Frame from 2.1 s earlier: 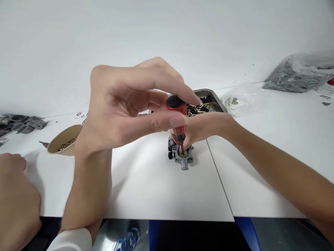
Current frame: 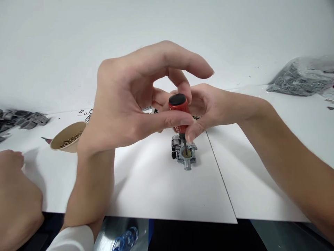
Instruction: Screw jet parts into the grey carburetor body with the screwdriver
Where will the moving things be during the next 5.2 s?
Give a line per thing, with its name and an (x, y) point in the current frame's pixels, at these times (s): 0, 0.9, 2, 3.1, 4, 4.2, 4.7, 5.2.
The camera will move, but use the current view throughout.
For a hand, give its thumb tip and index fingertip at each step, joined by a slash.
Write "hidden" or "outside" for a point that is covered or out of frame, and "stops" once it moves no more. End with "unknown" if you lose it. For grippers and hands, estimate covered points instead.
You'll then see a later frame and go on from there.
red-handled screwdriver: (181, 126) (183, 125) (187, 124) (185, 122) (195, 124) (192, 122) (197, 122) (198, 121)
left hand: (198, 118)/(225, 69) (194, 121)/(214, 80) (196, 123)/(208, 93) (198, 117)/(214, 104) unknown
right hand: (191, 140)/(174, 128) (190, 141)/(177, 127) (194, 141)/(183, 126) (197, 143)/(183, 130) (182, 163)/(183, 146) (183, 162)/(187, 147) (182, 162)/(181, 144) (182, 161)/(182, 144)

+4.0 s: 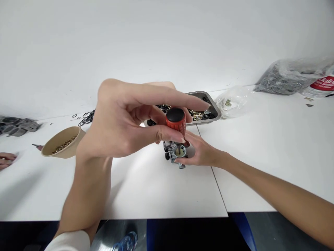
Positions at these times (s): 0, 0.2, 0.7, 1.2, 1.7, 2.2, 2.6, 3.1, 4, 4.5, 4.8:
red-handled screwdriver: (177, 130) (176, 128) (179, 128) (180, 127) (183, 125) (178, 129) (180, 127) (179, 126) (171, 130) (177, 131) (184, 132)
left hand: (189, 135)/(219, 107) (184, 125)/(214, 106) (197, 138)/(207, 111) (186, 134)/(208, 116) (201, 132)/(206, 105) (182, 124)/(204, 105) (197, 136)/(198, 117) (194, 138)/(191, 118) (177, 140)/(184, 129) (192, 151)/(180, 124) (198, 150)/(184, 128)

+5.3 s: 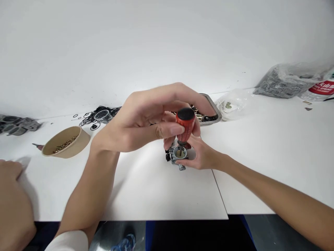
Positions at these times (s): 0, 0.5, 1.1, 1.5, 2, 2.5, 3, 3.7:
red-handled screwdriver: (183, 131) (184, 128) (182, 133) (181, 126) (184, 133) (145, 117) (163, 131) (173, 136)
grey carburetor body: (178, 153) (178, 153) (178, 154) (178, 154) (178, 153) (176, 156) (212, 150) outside
left hand: (185, 131)/(211, 121) (199, 141)/(185, 121) (187, 141)/(203, 131) (196, 135)/(182, 115) (187, 138)/(193, 120) (132, 108)/(135, 108) (147, 119)/(148, 120) (166, 137)/(163, 134)
right hand: (177, 162)/(175, 145) (177, 162)/(177, 148) (177, 162)/(174, 146) (176, 163)/(176, 147) (175, 163)/(177, 148) (175, 162)/(172, 150) (219, 153)/(212, 146) outside

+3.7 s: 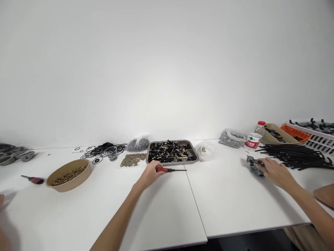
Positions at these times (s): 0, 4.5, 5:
right hand: (258, 164)/(257, 163) (185, 150)/(182, 148) (189, 140)/(189, 142)

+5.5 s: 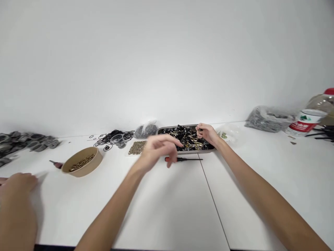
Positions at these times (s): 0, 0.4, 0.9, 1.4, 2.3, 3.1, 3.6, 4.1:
black plastic lever: hidden hidden hidden hidden hidden (177, 152) (181, 159) (186, 165)
left hand: (175, 147)/(181, 147) (183, 177)/(187, 176) (182, 175)/(187, 174) (183, 174)/(186, 173) (182, 176)/(186, 171) (175, 151)/(175, 155) (179, 157)/(178, 161) (184, 162)/(182, 168)
right hand: (198, 128)/(200, 130) (193, 134)/(196, 135) (191, 136)/(191, 138) (189, 139)/(188, 140) (188, 138)/(187, 137) (176, 155)/(171, 153) (193, 129)/(191, 128) (201, 135)/(196, 134)

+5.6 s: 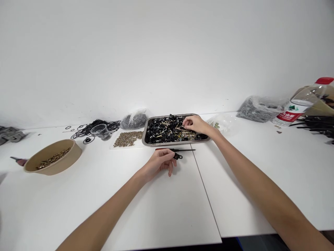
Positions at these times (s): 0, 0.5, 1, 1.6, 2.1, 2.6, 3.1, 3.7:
small brass shaft: hidden hidden hidden (189, 126) (175, 146) (175, 148) (175, 148) (173, 150)
right hand: (185, 127)/(184, 126) (188, 132)/(187, 132) (189, 131)/(187, 132) (191, 125)/(188, 126) (178, 141)/(175, 142) (177, 144)/(175, 146) (176, 147)/(175, 149) (176, 151)/(175, 152)

